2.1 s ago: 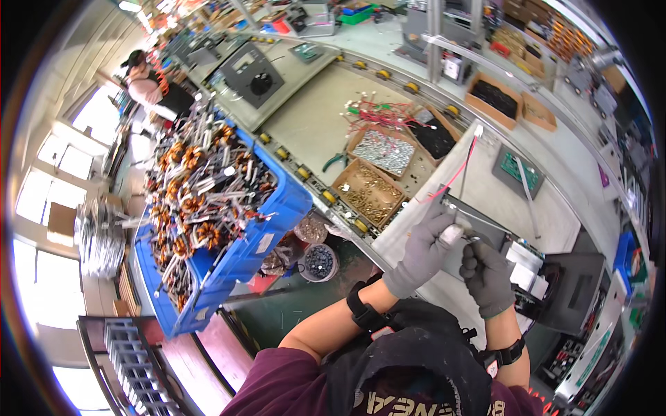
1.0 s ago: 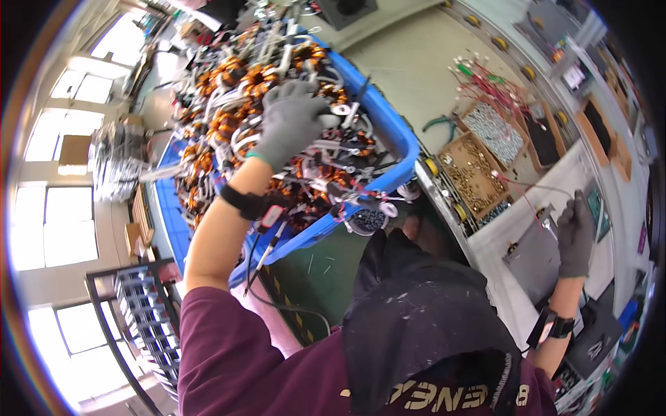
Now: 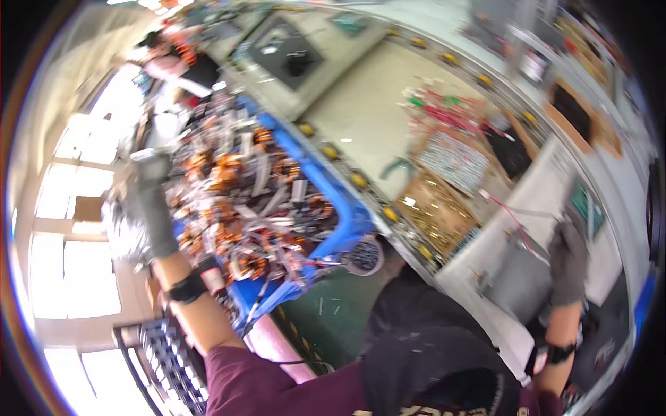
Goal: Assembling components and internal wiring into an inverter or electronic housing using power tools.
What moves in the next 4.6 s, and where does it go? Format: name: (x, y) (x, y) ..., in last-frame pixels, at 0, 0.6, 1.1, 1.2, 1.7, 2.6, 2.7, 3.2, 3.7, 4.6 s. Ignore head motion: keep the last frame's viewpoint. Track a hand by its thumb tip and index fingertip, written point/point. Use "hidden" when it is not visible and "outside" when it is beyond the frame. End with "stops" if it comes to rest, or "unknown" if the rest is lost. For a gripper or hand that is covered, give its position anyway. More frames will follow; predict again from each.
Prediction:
copper toroidal inductor with white cables: hidden hidden (237, 173) (232, 171) (177, 46) (516, 60) (507, 72) (502, 70) (507, 108) (553, 233)
thin red and black wire with white connector: (512, 212) (508, 218) (513, 223) (512, 219) (503, 219) (504, 251) (540, 221) (573, 184) (597, 155) (547, 169)
left hand: (163, 166)/(167, 156) (187, 155)/(189, 148) (233, 175)/(237, 156) (224, 164)/(221, 145) (185, 58)/(200, 29) (521, 66)/(539, 50) (510, 61)/(527, 53) (475, 44)/(498, 50) (455, 93)/(488, 98) (563, 249)/(574, 232)
right hand: (569, 226)/(565, 211) (559, 226)/(554, 212) (557, 235)/(554, 221) (555, 229)/(551, 215) (560, 219)/(553, 201) (553, 240)/(542, 235) (568, 236)/(558, 226) (586, 222)/(576, 214) (604, 221)/(602, 206) (482, 289)/(489, 282)

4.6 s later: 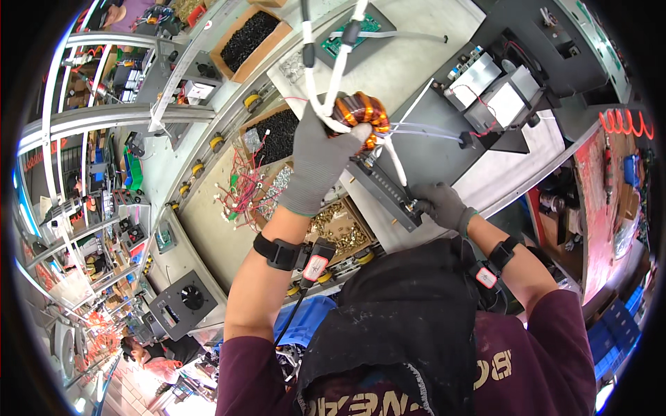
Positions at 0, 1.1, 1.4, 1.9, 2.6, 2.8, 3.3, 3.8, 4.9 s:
copper toroidal inductor with white cables: (359, 116) (326, 227) (331, 219) (427, 238) (434, 152) (459, 168) (463, 170) (475, 163) (463, 124)
thin red and black wire with white connector: (296, 99) (355, 159) (356, 157) (347, 170) (389, 150) stops
dark gray metal inverter housing: (473, 109) (473, 109) (473, 109) (473, 109) (473, 109) (473, 109) (473, 109) (494, 104) (496, 98)
flat silver metal busbar: (414, 104) (414, 104) (414, 104) (414, 104) (414, 104) (414, 104) (414, 104) (426, 111) hidden
left hand: (365, 129)/(347, 104) (336, 240)/(309, 213) (338, 234)/(314, 208) (434, 224)/(443, 172) (460, 193)/(470, 179) (445, 162)/(450, 153) (449, 163)/(452, 156) (462, 159)/(464, 152) (456, 127)/(469, 104)
right hand: (419, 204)/(413, 195) (415, 227)/(422, 225) (429, 218)/(428, 225) (447, 223)/(405, 198) (452, 187)/(458, 173) (468, 174)/(465, 166) (449, 222)/(446, 221) (551, 81)/(543, 76) outside

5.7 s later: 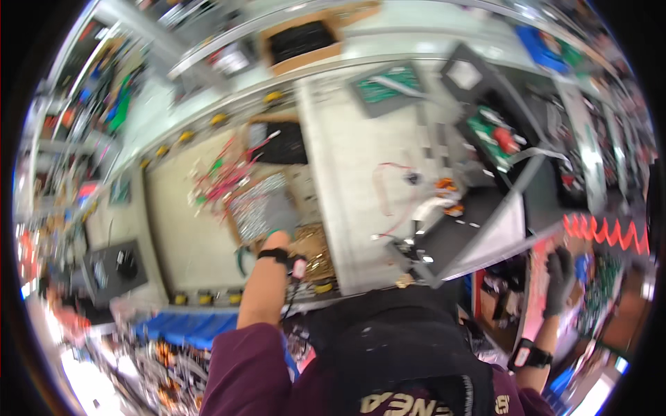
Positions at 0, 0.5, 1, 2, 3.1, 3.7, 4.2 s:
red pneumatic screwdriver: (559, 262) (559, 262) (553, 251) (492, 282) (488, 266) (492, 259) (492, 256)
left hand: (296, 208)/(283, 195) (254, 201)/(255, 194) (201, 230)/(204, 217) (453, 206)/(457, 219) (403, 183)/(426, 158) (433, 206)/(443, 197) (445, 213)/(442, 200)
right hand: (554, 256)/(556, 248) (536, 287)/(538, 281) (545, 273)/(542, 265) (472, 302)/(482, 264) (465, 296)/(475, 271) (471, 298)/(486, 269) (476, 288)/(491, 264)

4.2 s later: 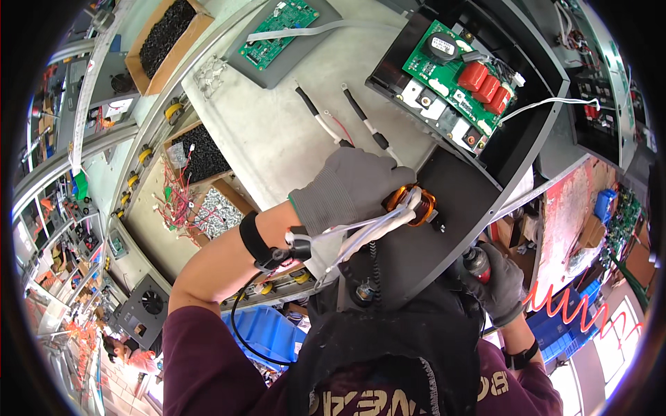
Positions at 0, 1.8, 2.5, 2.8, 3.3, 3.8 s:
copper toroidal inductor with white cables: (411, 205) (419, 200) (419, 200) (421, 194) (377, 189) (387, 193)
red pneumatic screwdriver: (476, 262) (443, 376) (511, 333) (509, 273) (488, 249) (485, 237)
left hand: (403, 206)/(400, 184) (372, 324)/(374, 301) (468, 282)/(458, 262) (423, 210)/(456, 175) (375, 198)/(404, 168) (383, 203)/(408, 176)
right hand: (461, 281)/(484, 247) (416, 359)/(442, 321) (459, 336)/(470, 292) (467, 284)/(486, 246) (454, 262)/(469, 230) (461, 243)/(474, 220)

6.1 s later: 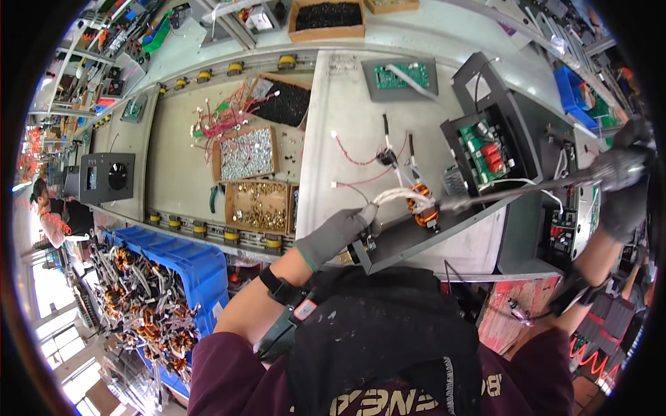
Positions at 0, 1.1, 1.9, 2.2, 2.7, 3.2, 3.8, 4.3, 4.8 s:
copper toroidal inductor with white cables: (421, 204) (421, 204) (421, 204) (421, 204) (421, 204) (401, 192) (401, 210) (422, 181) (422, 181)
thin red and black wire with white connector: (361, 183) (361, 183) (361, 183) (361, 183) (361, 183) (356, 176) (380, 178) (352, 217) (352, 217)
dark gray metal inverter housing: (473, 192) (473, 192) (473, 192) (473, 192) (473, 192) (455, 186) (443, 215) (468, 170) (462, 193)
silver pneumatic wrench with long socket shaft: (614, 168) (507, 204) (578, 80) hidden hidden hidden hidden hidden hidden
flat silver metal busbar: hidden hidden hidden hidden hidden hidden (411, 173) (405, 161) (405, 161)
left hand: (377, 206)/(376, 235) (366, 204)/(374, 233) (365, 219)/(367, 235) (372, 217)/(378, 232) (372, 214)/(377, 232) (362, 217)/(355, 212) (342, 227)/(348, 221) (346, 207)/(352, 182) (287, 217)/(285, 205)
right hand: (635, 164)/(623, 140) (535, 175)/(529, 176) (603, 44)/(587, 29) unknown

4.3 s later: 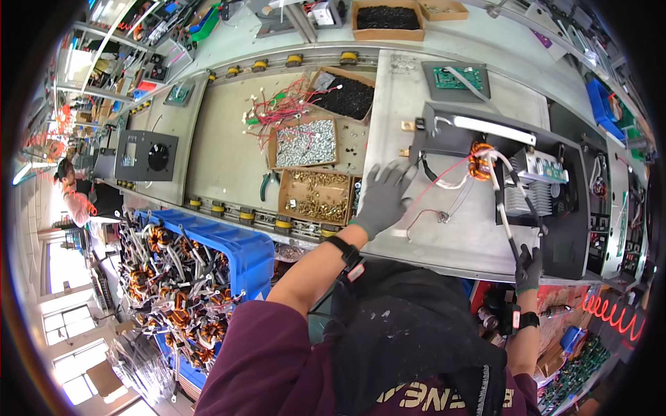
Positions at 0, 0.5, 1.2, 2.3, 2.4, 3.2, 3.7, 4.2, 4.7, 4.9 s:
dark gray metal inverter housing: (515, 172) (514, 189) stops
red pneumatic screwdriver: (557, 310) (557, 310) (557, 310) (557, 310) (557, 310) (557, 310) (554, 307) (621, 301) (614, 230) (615, 215)
flat silver metal busbar: (491, 129) (491, 129) (491, 129) (491, 129) (491, 129) (491, 129) (491, 129) (505, 181) (494, 178) (494, 178)
left hand: (407, 200)/(415, 174) (340, 210)/(338, 199) (310, 197)/(314, 194) (362, 213)/(362, 211) (361, 208)/(361, 205) (326, 177)/(327, 176) (453, 179)/(454, 171) (455, 174)/(457, 167) (471, 208)/(472, 209) (518, 202)/(518, 207)
right hand: (540, 250)/(533, 246) (523, 260)/(518, 254) (497, 265)/(494, 261) (493, 277)/(489, 273) (493, 277)/(489, 273) (547, 317)/(544, 319) (557, 302)/(553, 305) (624, 301)/(624, 293) (629, 248)/(631, 212) (626, 234)/(625, 196)

